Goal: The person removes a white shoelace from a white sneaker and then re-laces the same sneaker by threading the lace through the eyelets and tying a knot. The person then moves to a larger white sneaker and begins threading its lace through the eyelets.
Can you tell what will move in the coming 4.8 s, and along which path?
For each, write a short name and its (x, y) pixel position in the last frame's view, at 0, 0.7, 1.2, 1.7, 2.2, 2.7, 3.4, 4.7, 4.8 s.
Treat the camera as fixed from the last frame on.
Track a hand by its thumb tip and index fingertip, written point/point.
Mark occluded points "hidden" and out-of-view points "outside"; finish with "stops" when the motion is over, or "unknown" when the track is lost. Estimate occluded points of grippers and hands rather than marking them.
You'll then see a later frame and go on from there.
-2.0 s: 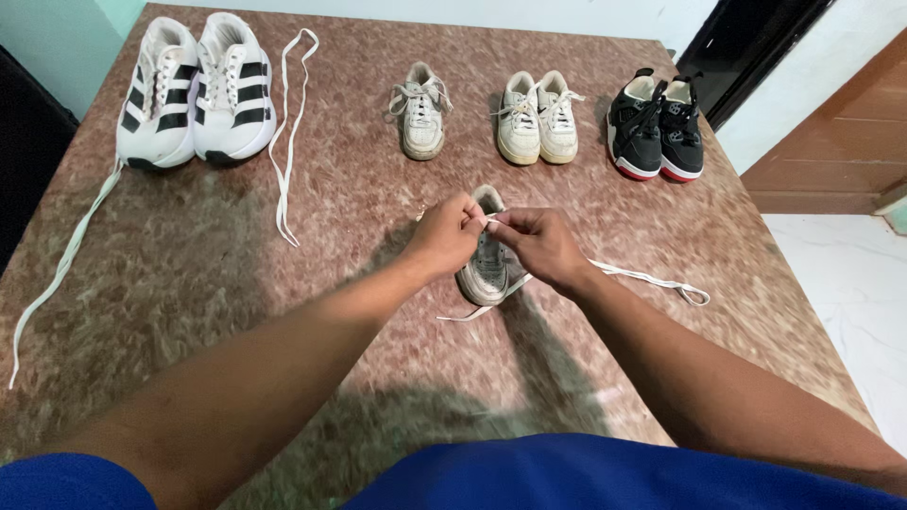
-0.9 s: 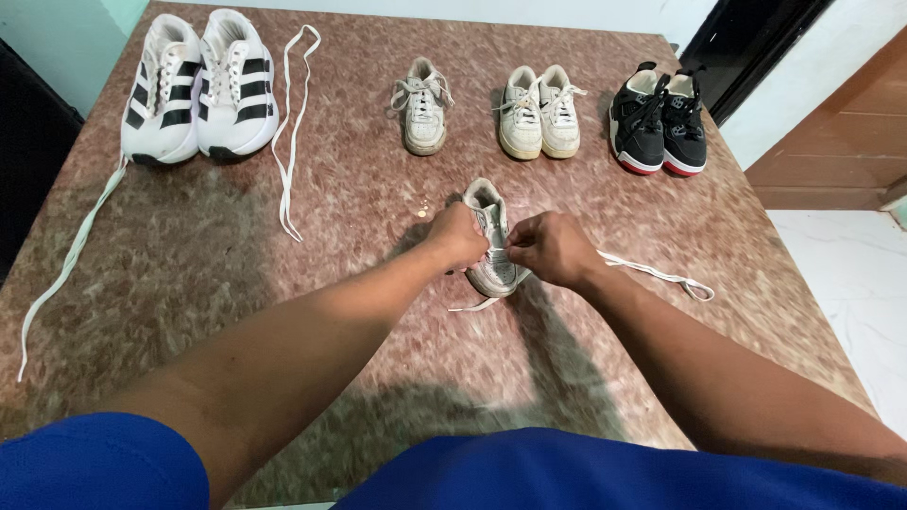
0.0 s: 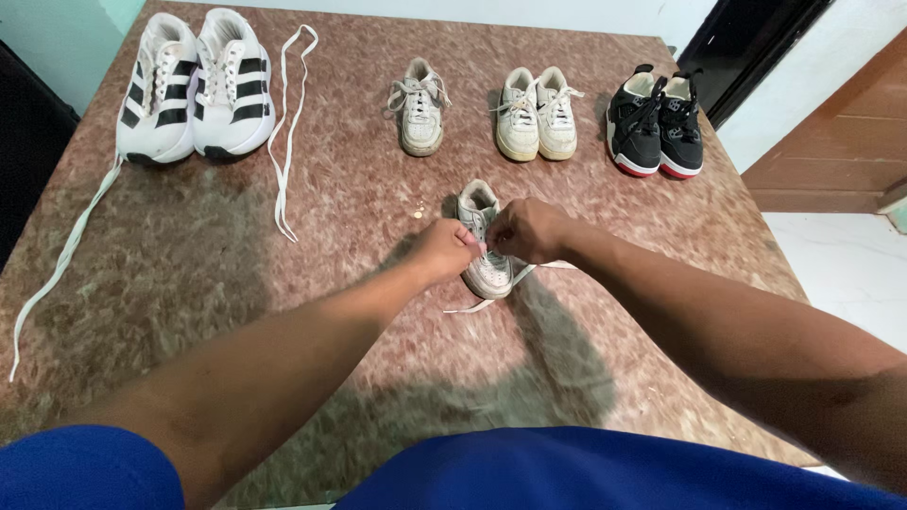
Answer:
white shoelace: (553, 265) (553, 267) (598, 258) (523, 279) (525, 277) (537, 271) (530, 279) (415, 258) (417, 256)
left hand: (480, 251)/(468, 253) (482, 266)/(473, 259) (477, 265)/(475, 262) (479, 264)/(474, 260) (480, 265)/(476, 260) (482, 267)/(475, 264) (488, 267)/(479, 269) (205, 267)/(179, 266) (228, 269)/(204, 267)

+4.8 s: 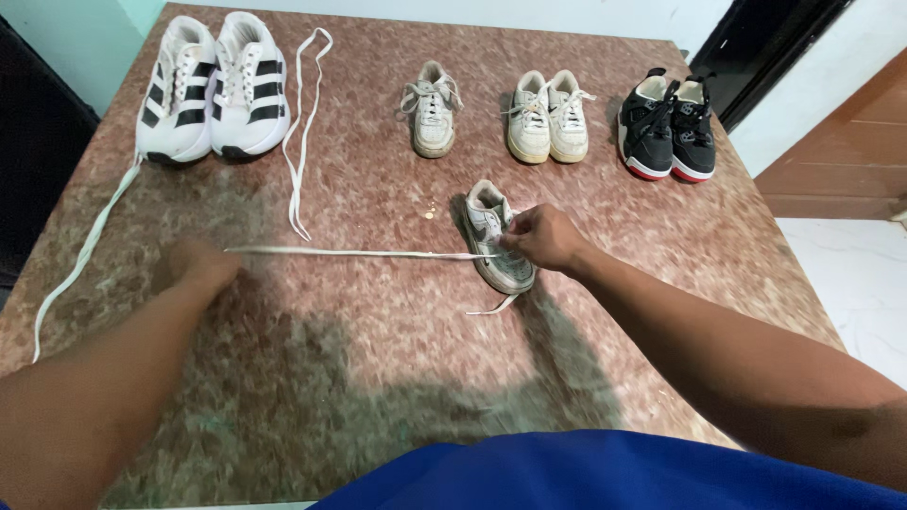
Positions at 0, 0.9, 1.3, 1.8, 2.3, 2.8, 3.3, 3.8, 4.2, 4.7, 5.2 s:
white shoelace: (425, 255) (499, 257) (523, 251) (520, 254) (487, 259) (479, 262) (478, 263) (485, 262) stops
left hand: (239, 264)/(216, 261) (473, 267)/(465, 272) (458, 268)/(458, 270) (457, 266)/(450, 270) (446, 267)/(449, 269) (408, 281)/(405, 287) (383, 293)/(393, 281) (350, 250)/(348, 243) (279, 252)/(265, 242) (259, 250)/(234, 229) (422, 228)/(424, 224)
right hand: (501, 242)/(513, 246) (562, 240)/(550, 249) (674, 209)/(673, 231) (724, 225)/(744, 243) (486, 229)/(520, 224) (488, 235)/(516, 221) (487, 238)/(517, 226) (580, 224)/(592, 230) (693, 268)/(751, 279) (689, 247)/(701, 249) (607, 179)/(609, 177)

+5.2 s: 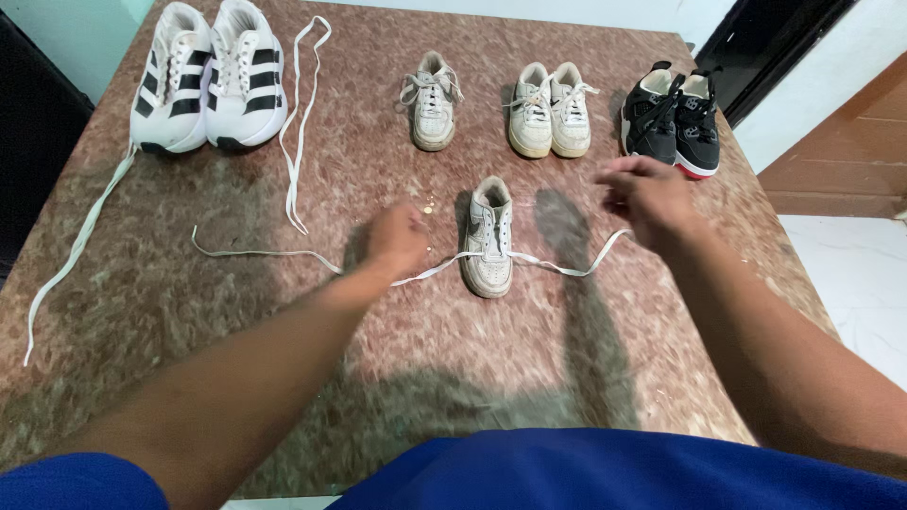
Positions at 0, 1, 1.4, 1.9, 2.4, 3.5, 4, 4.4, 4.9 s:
small worn white sneaker: (488, 239) (493, 240) (493, 243) (490, 250) (493, 250) (494, 249) (504, 251) stops
white shoelace: (488, 255) (510, 257) (508, 260) (486, 263) (488, 263) (487, 259) (493, 269) (490, 255) (489, 253)
left hand: (418, 223)/(420, 219) (495, 242)/(471, 241) (486, 245)/(473, 244) (484, 245)/(476, 248) (484, 247)/(479, 250) (483, 252)/(480, 251) (471, 256)/(473, 258) (291, 210)/(284, 210) (340, 211)/(341, 195)
right hand: (606, 176)/(608, 173) (689, 246)/(697, 259) (602, 202)/(599, 197) (500, 243)/(507, 245) (505, 250)/(506, 239) (495, 243)/(503, 243) (496, 237)/(509, 243) stops

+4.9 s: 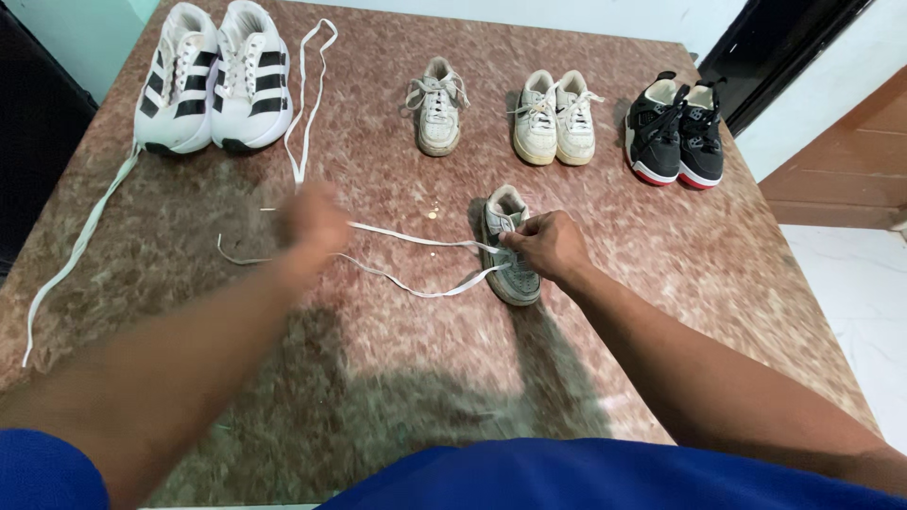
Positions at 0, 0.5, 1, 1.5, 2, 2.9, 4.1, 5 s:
white shoelace: (496, 259) (500, 260) (500, 262) (498, 264) (501, 264) (423, 244) (438, 246) (437, 248)
left hand: (345, 215)/(347, 198) (495, 256)/(489, 251) (452, 259)/(453, 261) (355, 236)/(359, 224) (229, 257)/(219, 255) (513, 244)/(511, 241) (529, 251)/(531, 250) (526, 251)/(527, 250)
right hand: (505, 238)/(518, 247) (507, 237)/(521, 244) (505, 239)/(521, 250) (506, 239)/(519, 255) (551, 224)/(546, 236) (546, 238)/(545, 249) (548, 243)/(545, 254) (548, 248)/(545, 255)

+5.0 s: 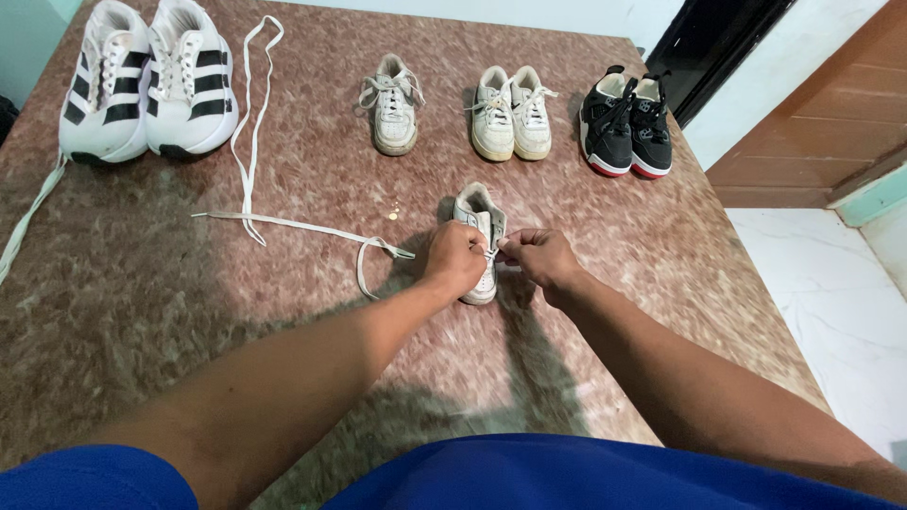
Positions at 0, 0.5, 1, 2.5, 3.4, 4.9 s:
white shoelace: (393, 249) (393, 250) (390, 247) (474, 256) (456, 258) (456, 253)
left hand: (481, 247)/(482, 246) (483, 246)/(484, 247) (486, 234)/(482, 237) (477, 225)/(467, 218) (463, 226)/(454, 231) (464, 225)/(460, 233)
right hand: (502, 243)/(500, 251) (501, 239)/(499, 250) (500, 249)/(497, 253) (686, 212)/(677, 216) (481, 244)/(485, 244) (473, 237)/(476, 230)

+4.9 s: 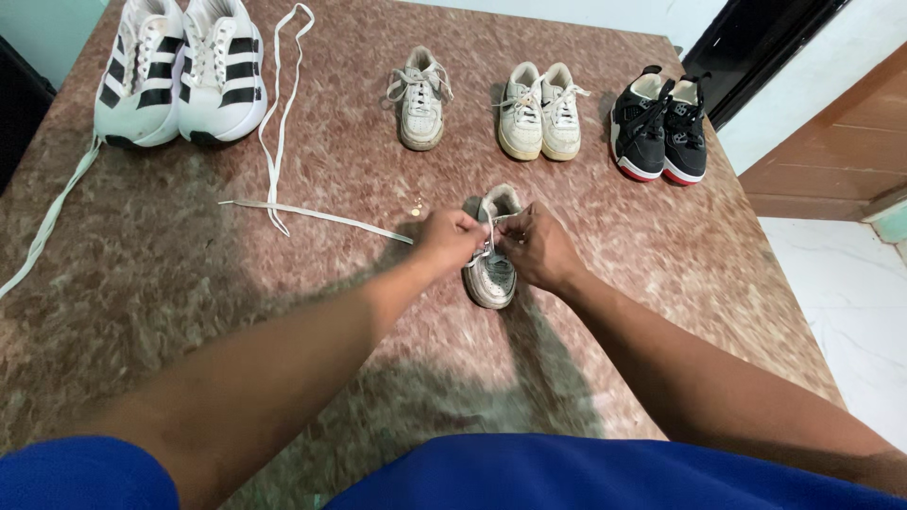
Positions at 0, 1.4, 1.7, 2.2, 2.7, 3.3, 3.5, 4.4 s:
white shoelace: (479, 254) (474, 249) (479, 252) (482, 251) (484, 250) (427, 229) (431, 230) (506, 249)
left hand: (490, 227)/(485, 235) (195, 147)/(186, 161) (238, 180)/(211, 185) (253, 187)/(224, 193) (396, 192)/(397, 186) (507, 236)/(508, 235) (511, 239)/(512, 238) (503, 226)/(510, 222)
right hand: (499, 240)/(502, 233) (495, 232)/(508, 229) (497, 237)/(503, 234) (520, 221)/(526, 237) (519, 229)/(523, 239) (531, 234)/(524, 238) (530, 234)/(525, 240) (696, 264)/(689, 262)

